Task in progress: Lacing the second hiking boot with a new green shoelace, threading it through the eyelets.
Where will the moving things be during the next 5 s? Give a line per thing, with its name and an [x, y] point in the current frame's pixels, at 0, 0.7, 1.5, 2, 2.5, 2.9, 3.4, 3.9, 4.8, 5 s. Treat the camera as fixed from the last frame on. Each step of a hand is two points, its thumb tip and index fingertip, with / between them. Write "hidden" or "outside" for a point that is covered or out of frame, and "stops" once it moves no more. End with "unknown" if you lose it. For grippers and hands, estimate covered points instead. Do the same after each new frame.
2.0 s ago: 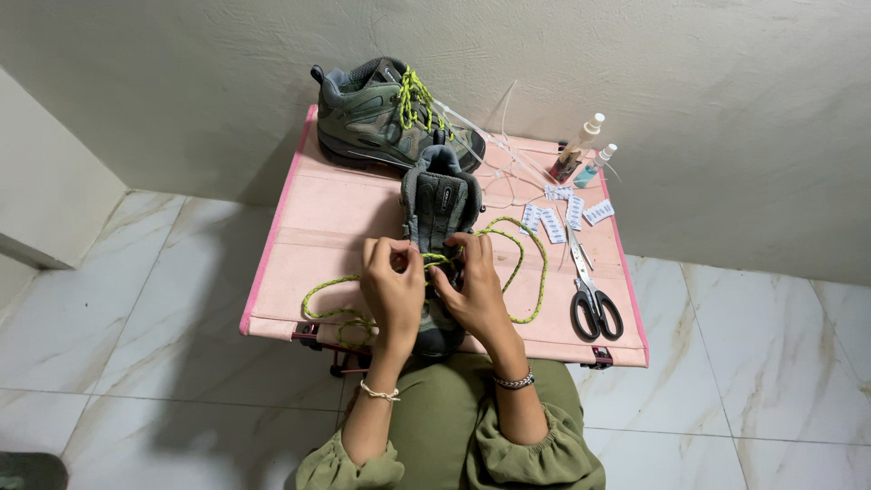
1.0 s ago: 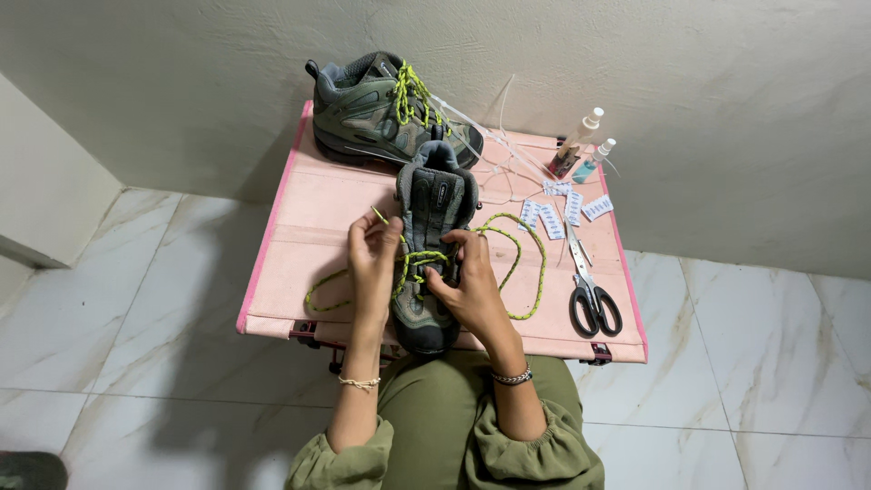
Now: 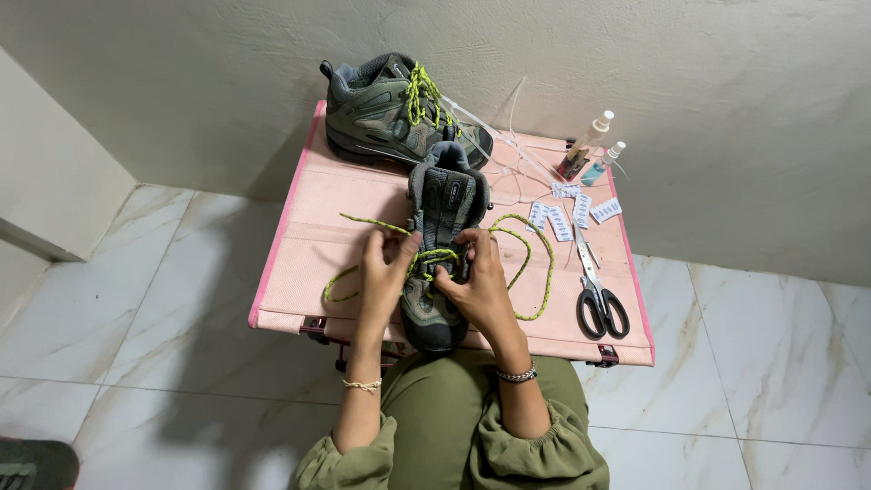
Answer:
left hand: [410, 228]/[400, 234] [356, 212]/[351, 215] [383, 219]/[388, 216] [408, 229]/[398, 234] [371, 218]/[373, 218] [385, 220]/[380, 219] [380, 219]/[383, 221] [423, 241]/[405, 232] [414, 242]/[406, 244] [407, 239]/[404, 243]

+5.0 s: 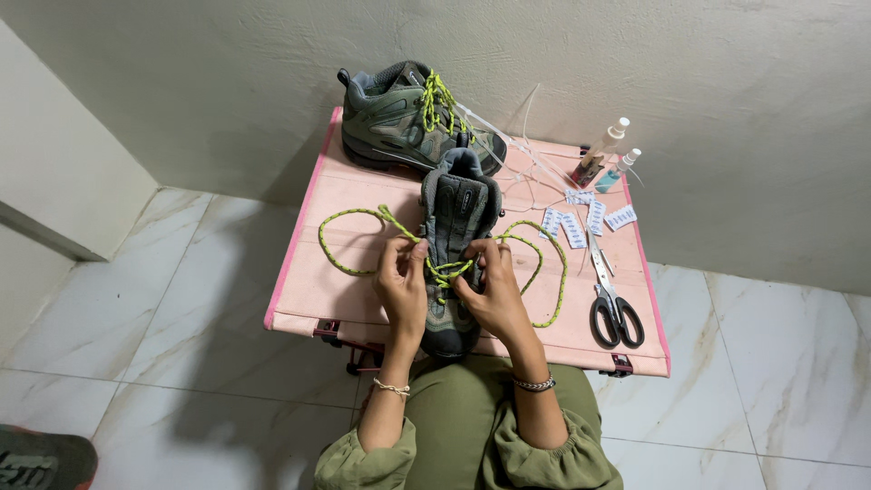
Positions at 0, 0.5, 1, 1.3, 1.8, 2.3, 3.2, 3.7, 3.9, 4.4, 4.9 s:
neon green patterned shoelace: [445, 269] [447, 266] [448, 265] [450, 264] [451, 264] [454, 263] [453, 264] [453, 264] [453, 265] [428, 248] [456, 271]
left hand: [421, 243]/[419, 247] [422, 237]/[415, 238] [403, 234]/[406, 238] [426, 235]/[419, 240] [417, 232]/[418, 241] [439, 238]/[422, 242] [428, 238]/[422, 234] [417, 238]/[417, 239] [418, 236]/[418, 238] [518, 271]/[505, 268] [434, 265]/[443, 268]
right hand: [455, 279]/[467, 253] [457, 278]/[495, 250] [483, 242]/[484, 256] [493, 241]/[488, 247] [493, 243]/[486, 250] [492, 239]/[488, 244] [496, 238]/[488, 245] [504, 240]/[495, 248] [504, 238]/[495, 245] [468, 271]/[468, 263] [553, 254]/[538, 264]

